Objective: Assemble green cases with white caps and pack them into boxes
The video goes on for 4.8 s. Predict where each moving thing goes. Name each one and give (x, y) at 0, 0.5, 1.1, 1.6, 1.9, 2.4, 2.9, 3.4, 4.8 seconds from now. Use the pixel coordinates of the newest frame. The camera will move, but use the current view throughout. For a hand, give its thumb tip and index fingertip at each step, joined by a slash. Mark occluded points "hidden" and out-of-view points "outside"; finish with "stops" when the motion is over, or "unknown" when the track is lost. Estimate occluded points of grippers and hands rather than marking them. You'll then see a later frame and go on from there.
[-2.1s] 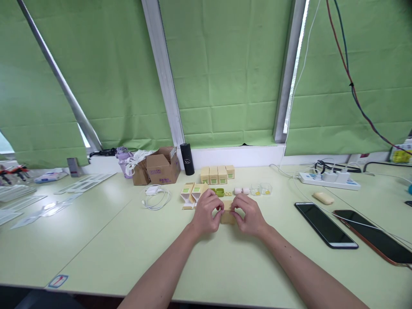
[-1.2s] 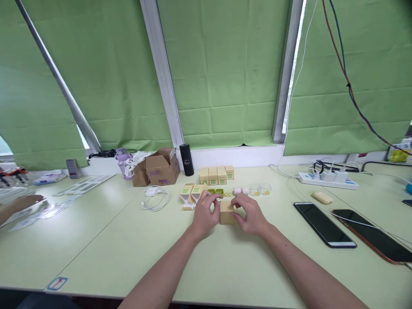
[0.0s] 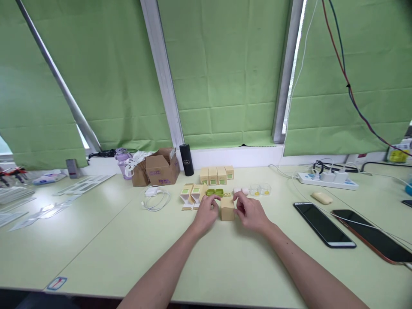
small tan carton with green label: (227, 209) (229, 207) (230, 206) (230, 206) (228, 206) (235, 174) (234, 180) (233, 179) (230, 178)
left hand: (215, 205)/(221, 200) (218, 206)/(220, 204) (216, 208)/(220, 208) (217, 208)/(220, 208) (216, 209)/(220, 208) (217, 210)/(221, 209) stops
right hand: (239, 212)/(234, 203) (240, 204)/(237, 197) (243, 209)/(239, 205) (236, 214)/(234, 199) (233, 212)/(231, 199) (238, 179)/(239, 170) (238, 183)/(237, 175) (239, 184)/(238, 182) (238, 185)/(233, 181)

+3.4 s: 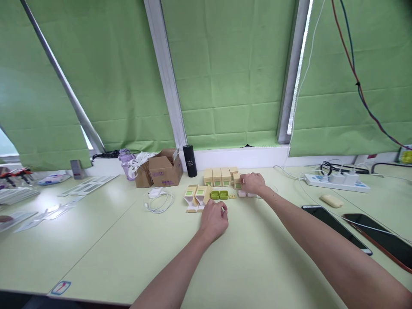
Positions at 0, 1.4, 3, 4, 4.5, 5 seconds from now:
green plastic case: (215, 195) (215, 195) (217, 195) (233, 202) (236, 200) (236, 201)
left hand: (224, 213)/(227, 213) (224, 214)/(228, 214) (209, 202)/(213, 201) (222, 212)/(228, 208) (226, 206)/(224, 193) (231, 207)/(231, 198)
right hand: (244, 185)/(242, 183) (242, 186)/(237, 182) (238, 218)/(233, 215) (237, 209)/(234, 197) (239, 205)/(237, 194) (238, 205)/(237, 194)

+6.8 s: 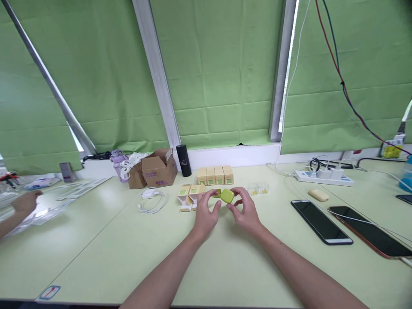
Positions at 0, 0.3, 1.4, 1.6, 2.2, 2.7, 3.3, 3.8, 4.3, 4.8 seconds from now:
green plastic case: (227, 196) (225, 199) (216, 194) (214, 194) (215, 195) (213, 194) (214, 194) (216, 195) (217, 196) (222, 199)
small yellow ring pin: (224, 194) (224, 194) (224, 194) (224, 194) hidden hidden (229, 202) (233, 196) (230, 197) (228, 202)
left hand: (219, 201)/(219, 193) (220, 206)/(224, 190) (219, 199)/(214, 187) (215, 198)/(211, 187) (215, 200)/(213, 188) (214, 199)/(210, 187) (215, 200)/(211, 188) (217, 200)/(213, 189) (219, 202)/(214, 190) (225, 207)/(218, 193)
right hand: (230, 205)/(229, 193) (230, 208)/(227, 196) (232, 212)/(229, 208) (232, 209)/(226, 204) (226, 203)/(223, 203) (230, 212)/(223, 214) (229, 201)/(229, 200) (236, 192)/(235, 199) (231, 199)/(231, 196) (230, 202)/(227, 200)

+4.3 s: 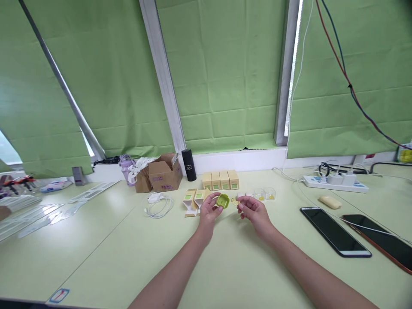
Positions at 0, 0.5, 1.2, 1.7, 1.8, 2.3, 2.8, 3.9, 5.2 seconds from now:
green plastic case: (223, 201) (228, 204) (232, 208) (231, 209) (231, 208) (232, 208) (231, 209) (235, 204) (232, 206)
small yellow ring pin: (236, 203) (234, 207) (234, 208) hidden hidden hidden hidden (229, 204) (227, 206)
left hand: (225, 207)/(220, 195) (231, 212)/(224, 198) (236, 215)/(228, 201) (237, 217)/(229, 202) (236, 216)/(229, 201) (237, 217)/(231, 202) (237, 217)/(231, 202) (226, 204)/(225, 201) (230, 206)/(228, 210)
right hand: (237, 204)/(237, 201) (236, 208)/(233, 205) (238, 207)/(232, 206) (238, 207)/(233, 209) (238, 207)/(233, 208) (238, 208)/(233, 210) (237, 208)/(231, 209) (241, 211)/(235, 196) (238, 213)/(232, 200)

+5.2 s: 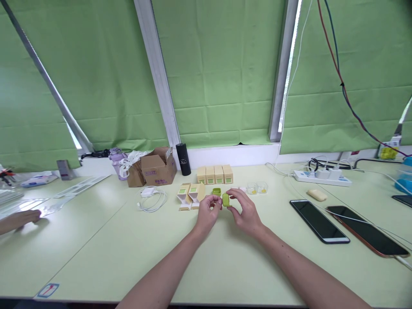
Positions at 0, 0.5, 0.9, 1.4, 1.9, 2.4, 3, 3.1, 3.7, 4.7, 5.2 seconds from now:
left hand: (224, 199)/(222, 204) (223, 199)/(221, 204) (223, 198)/(221, 204) (222, 198)/(221, 203) (218, 196)/(218, 200) (223, 206)/(223, 192) stops

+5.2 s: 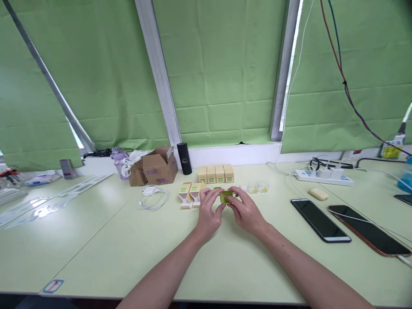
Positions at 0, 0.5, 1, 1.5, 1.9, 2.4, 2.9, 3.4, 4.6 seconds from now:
green plastic case: (226, 197) (227, 195) (227, 196) (226, 195) (228, 194) (226, 197) (220, 193) (216, 192) (216, 191)
small yellow ring pin: hidden hidden (227, 202) (224, 197) (226, 193) (224, 196) hidden hidden hidden
left hand: (223, 202)/(225, 191) (224, 201)/(223, 190) (222, 198)/(224, 192) (220, 194)/(223, 198) (221, 196)/(223, 194) (224, 205)/(226, 190) (221, 200)/(217, 189) (219, 198)/(212, 186) (219, 199)/(210, 188)
right hand: (232, 203)/(223, 198) (232, 202)/(225, 192) (235, 196)/(231, 190) (230, 204)/(228, 191) (230, 200)/(230, 190) (229, 204)/(228, 191) (237, 202)/(233, 192) (242, 195)/(238, 189) (234, 186)/(231, 189)

